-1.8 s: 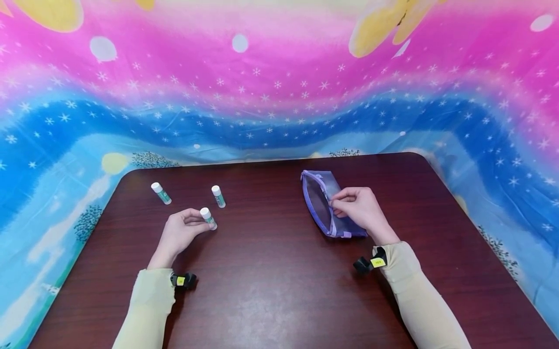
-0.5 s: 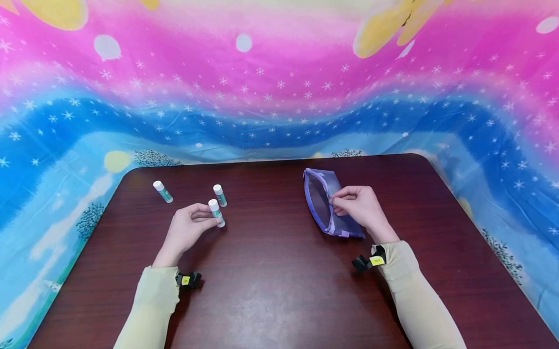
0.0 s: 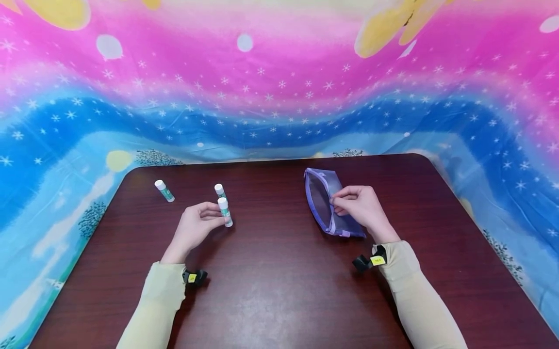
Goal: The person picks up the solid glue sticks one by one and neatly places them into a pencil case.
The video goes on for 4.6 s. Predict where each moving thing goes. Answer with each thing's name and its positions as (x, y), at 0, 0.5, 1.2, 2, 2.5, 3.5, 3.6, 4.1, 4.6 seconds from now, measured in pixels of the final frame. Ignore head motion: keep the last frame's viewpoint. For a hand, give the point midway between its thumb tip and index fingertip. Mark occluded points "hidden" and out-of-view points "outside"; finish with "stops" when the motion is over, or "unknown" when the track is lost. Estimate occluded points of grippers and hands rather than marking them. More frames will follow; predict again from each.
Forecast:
white and green glue stick: (225, 212) (235, 210) (249, 207) (262, 208) (269, 205) (282, 201) (283, 202) (288, 202) (296, 201)
left hand: (228, 215) (238, 213) (251, 211) (264, 210) (272, 208) (284, 204) (286, 204) (291, 204) (299, 203)

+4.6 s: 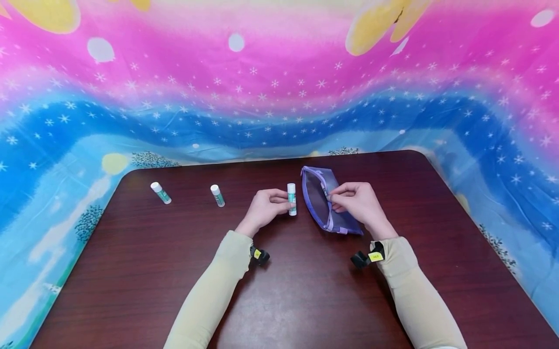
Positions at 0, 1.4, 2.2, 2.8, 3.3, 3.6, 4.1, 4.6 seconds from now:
white and green glue stick: (292, 200) (305, 195) (323, 196) stops
left hand: (295, 202) (309, 197) (312, 197) (302, 196) (288, 192) (278, 188) (259, 180) (233, 170)

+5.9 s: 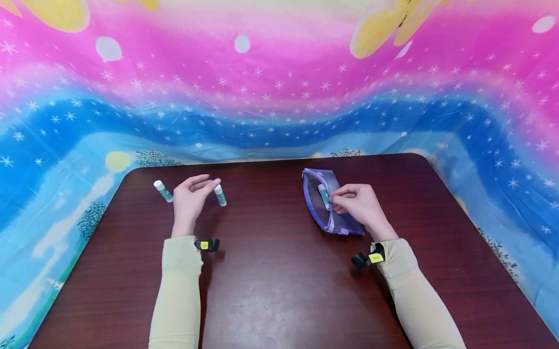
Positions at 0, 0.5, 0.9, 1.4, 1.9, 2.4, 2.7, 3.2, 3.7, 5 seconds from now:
white and green glue stick: (220, 196) (220, 196) (220, 195) (220, 194) (220, 195) (218, 192) (219, 191) (221, 188) (226, 186) (261, 184)
left hand: (215, 177) (221, 185) (223, 192) (224, 195) (224, 197) (221, 195) (222, 194) (224, 190) (229, 189) (266, 188)

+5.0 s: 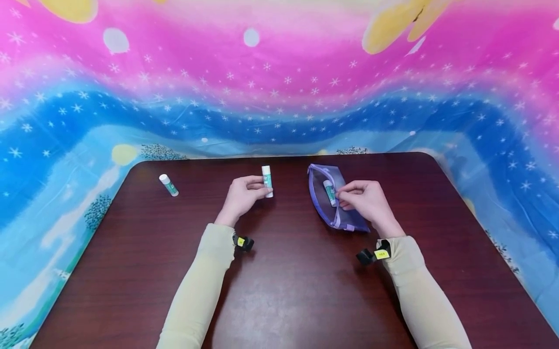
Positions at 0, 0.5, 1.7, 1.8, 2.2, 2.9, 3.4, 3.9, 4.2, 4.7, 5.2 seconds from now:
white and green glue stick: (267, 181) (283, 185) (309, 190) (309, 190) (311, 190) (324, 193) stops
left hand: (271, 184) (287, 187) (313, 193) (314, 192) (315, 192) (316, 188) (303, 183) (282, 177) (267, 174) (246, 171) (227, 171)

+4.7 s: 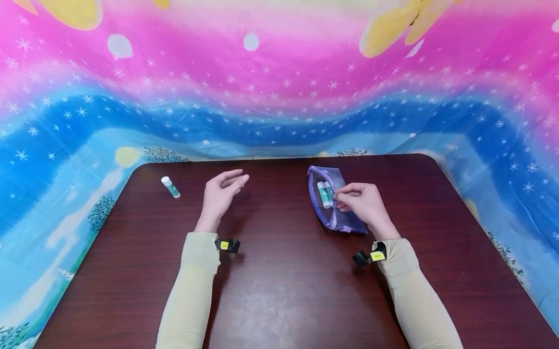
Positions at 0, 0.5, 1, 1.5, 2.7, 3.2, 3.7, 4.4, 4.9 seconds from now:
left hand: (246, 173) (227, 173) (204, 173) (179, 169) (166, 176) (170, 182) (171, 186) (171, 182) (172, 181)

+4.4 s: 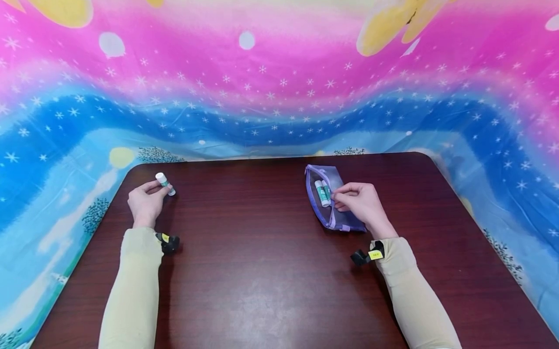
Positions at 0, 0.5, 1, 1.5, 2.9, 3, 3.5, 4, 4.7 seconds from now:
white and green glue stick: (165, 184) (167, 183) (174, 181) (187, 178) (237, 178) (240, 177) (256, 181) (267, 181) (285, 184)
left hand: (166, 183) (168, 181) (175, 179) (188, 176) (240, 175) (243, 175) (259, 178) (273, 178) (289, 181)

